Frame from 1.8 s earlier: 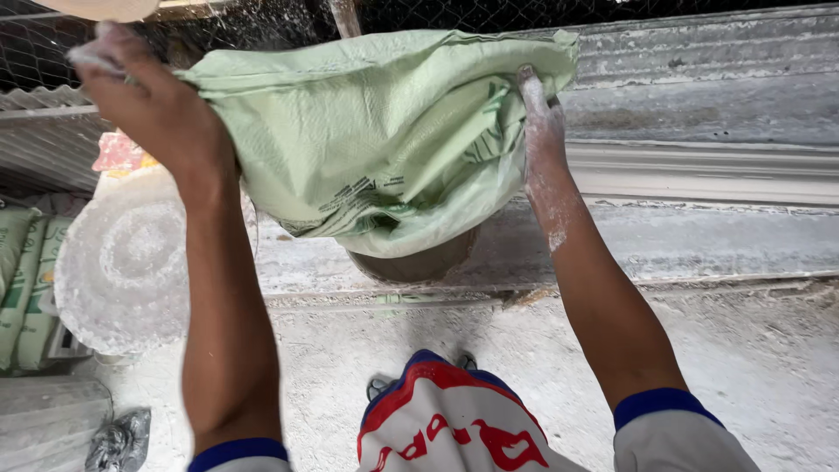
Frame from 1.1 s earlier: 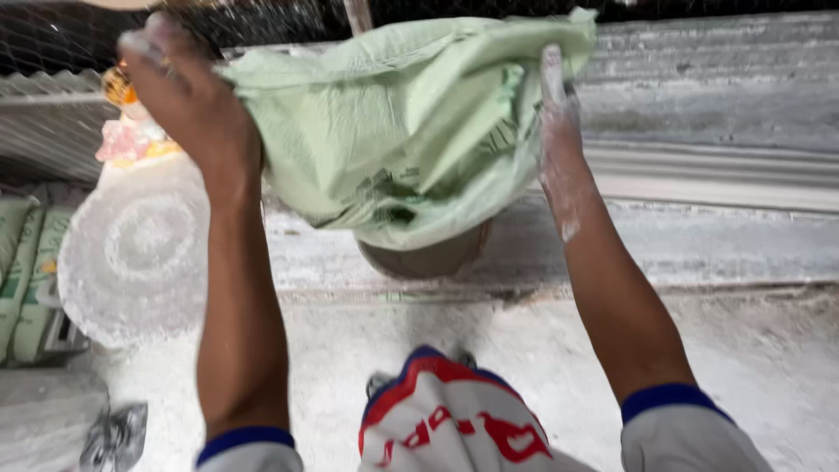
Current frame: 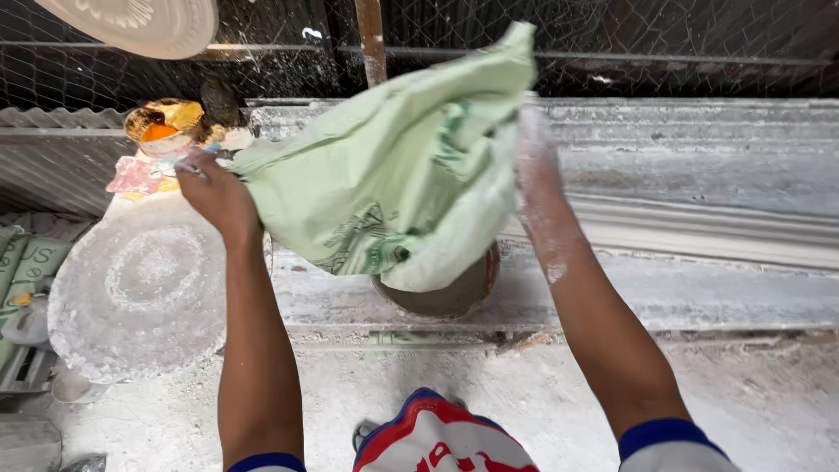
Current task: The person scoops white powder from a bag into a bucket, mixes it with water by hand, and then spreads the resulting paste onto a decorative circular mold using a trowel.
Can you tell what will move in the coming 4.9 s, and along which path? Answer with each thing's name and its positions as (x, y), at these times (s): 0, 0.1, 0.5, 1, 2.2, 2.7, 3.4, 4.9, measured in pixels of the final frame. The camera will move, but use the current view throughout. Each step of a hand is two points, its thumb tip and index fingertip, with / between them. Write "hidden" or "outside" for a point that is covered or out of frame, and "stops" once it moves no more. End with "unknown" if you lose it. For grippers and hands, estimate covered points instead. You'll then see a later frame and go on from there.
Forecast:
open light green plaster sack: (400, 170) (362, 171) (281, 195) (269, 179) (212, 212) (131, 272) outside outside
left hand: (195, 149)/(205, 150) (184, 173)/(200, 175) (251, 282)/(231, 273) (251, 243)/(202, 243) (200, 250)/(170, 252) outside outside outside
right hand: (527, 98)/(503, 97) (461, 113)/(450, 100) (261, 143)/(263, 114) (368, 186)/(359, 181) (454, 251)/(448, 242) (266, 229)/(260, 223) (30, 439)/(19, 426) outside

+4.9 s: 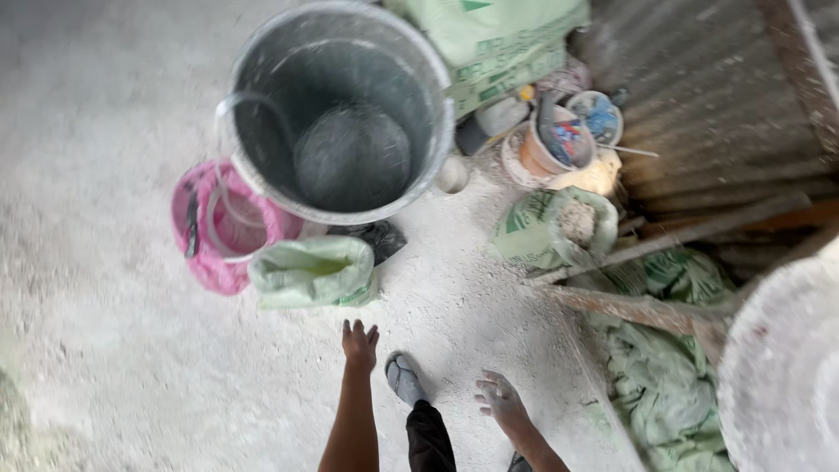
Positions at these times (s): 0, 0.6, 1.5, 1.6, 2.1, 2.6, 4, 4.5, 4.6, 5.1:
round decorative mold: (793, 374) (793, 374) (793, 374) (793, 374) (824, 392) (773, 374) outside outside outside outside
left hand: (357, 315)/(347, 313) (570, 413)/(553, 380) outside outside (742, 414)/(710, 378) (692, 358)/(664, 358) outside outside outside outside
right hand: (485, 383)/(483, 373) (627, 430)/(576, 399) outside outside outside outside outside outside outside outside

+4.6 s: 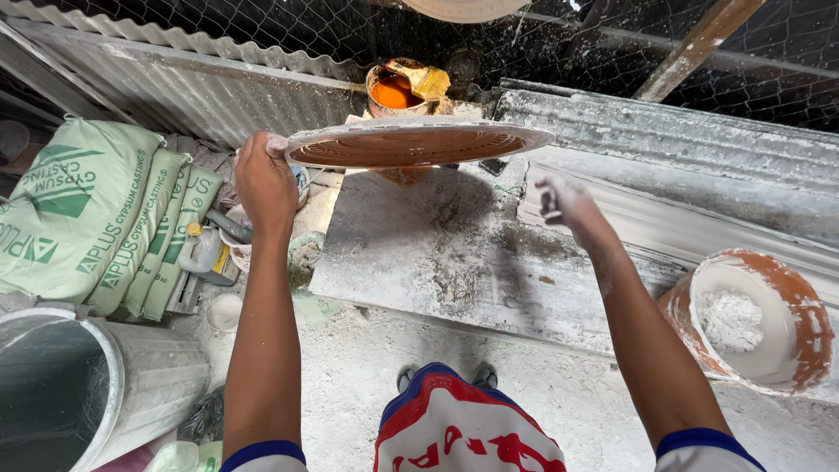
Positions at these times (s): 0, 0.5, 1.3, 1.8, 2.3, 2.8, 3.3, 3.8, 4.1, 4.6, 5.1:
orange plaster-stained bucket: (750, 321) (750, 321) (750, 321) (750, 321) (750, 321) (750, 321) (750, 321) (750, 321) (750, 321) (737, 315) (732, 319)
round decorative mold: (417, 142) (403, 157) (395, 230) (414, 277) (413, 260) (412, 255) stops
left hand: (277, 140)/(274, 146) (259, 162)/(264, 168) (260, 174)/(254, 200) (312, 216)/(303, 235) (310, 233)/(301, 233) (320, 314)/(329, 326) (386, 383)/(383, 377) (531, 365)/(528, 357) (637, 322)/(624, 311) (692, 278)/(661, 264) (681, 288)/(655, 285)
right hand: (543, 176)/(534, 187) (528, 168)/(530, 158) (522, 185)/(516, 193) (519, 234)/(515, 238) (518, 222)/(517, 225) (549, 301)/(549, 298) (582, 355)/(578, 351) (638, 389)/(632, 381) (786, 419)/(766, 410) (798, 353)/(792, 368) (787, 336)/(773, 342)

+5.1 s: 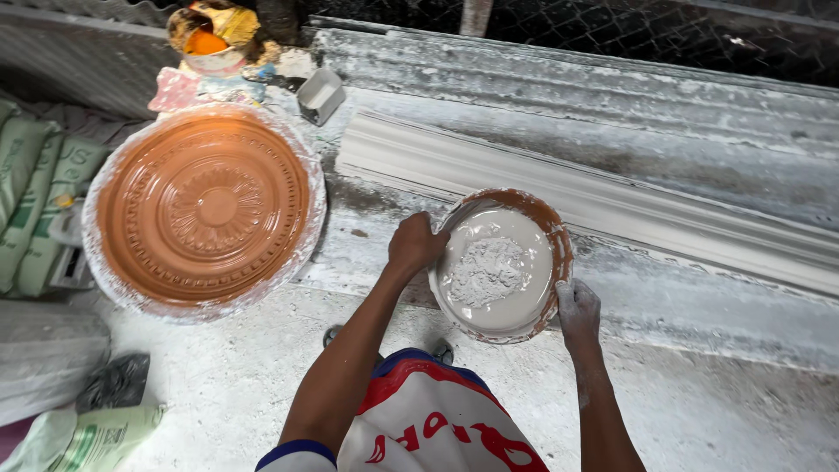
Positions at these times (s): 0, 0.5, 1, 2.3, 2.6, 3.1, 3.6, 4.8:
orange plaster-stained bucket: (501, 265) (398, 245) (390, 241) (371, 235) (378, 237) (372, 237) (363, 235) (363, 238)
left hand: (448, 234)/(430, 233) (338, 217)/(325, 216) (368, 180)/(365, 170) (321, 268)/(318, 271) (337, 279)/(324, 279) (316, 262)/(307, 261) (304, 266)/(308, 260) (320, 275)/(308, 271)
right hand: (560, 281)/(555, 288) (461, 260)/(460, 268) (402, 310)/(402, 332) (409, 211)/(416, 210) (407, 211)/(412, 221) (386, 212)/(389, 229) (387, 275)/(401, 283) (390, 210)/(403, 217)

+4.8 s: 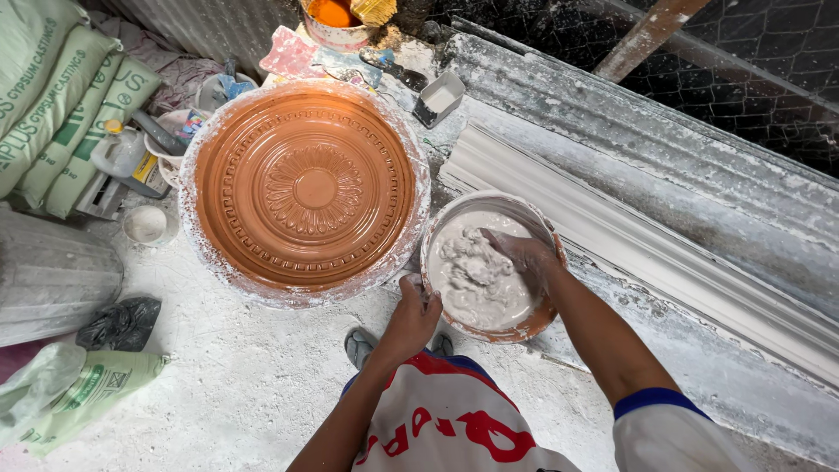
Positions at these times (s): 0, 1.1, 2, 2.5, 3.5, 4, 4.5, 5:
left hand: (439, 294)/(419, 284) (440, 294)/(419, 283) (438, 297)/(415, 282) (437, 295)/(410, 279) (439, 297)/(398, 279) (440, 297)/(398, 278) (440, 295)/(405, 274) (440, 296)/(433, 272)
right hand: (481, 230)/(482, 236) (475, 295)/(483, 298) (470, 274)/(480, 270) (470, 269)/(478, 280) (476, 296)/(476, 284) (459, 269)/(474, 271) (464, 276)/(475, 276) (481, 286)/(491, 286)

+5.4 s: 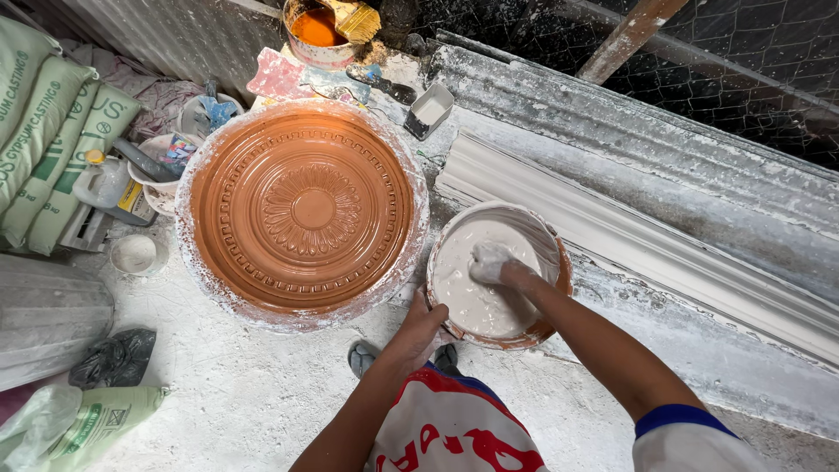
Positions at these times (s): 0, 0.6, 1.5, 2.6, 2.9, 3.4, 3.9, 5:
left hand: (449, 311)/(437, 282) (448, 319)/(439, 292) (447, 317)/(430, 295) (407, 313)/(407, 299) (431, 317)/(427, 300) (439, 327)/(431, 312) (436, 332)/(426, 318) (428, 307)/(421, 283)
right hand: (477, 268)/(480, 272) (466, 283)/(467, 283) (480, 278)/(481, 278) (477, 281)/(481, 245) (475, 306)/(482, 287) (468, 275)/(469, 283) (454, 284)/(474, 276) (454, 290)/(468, 293)

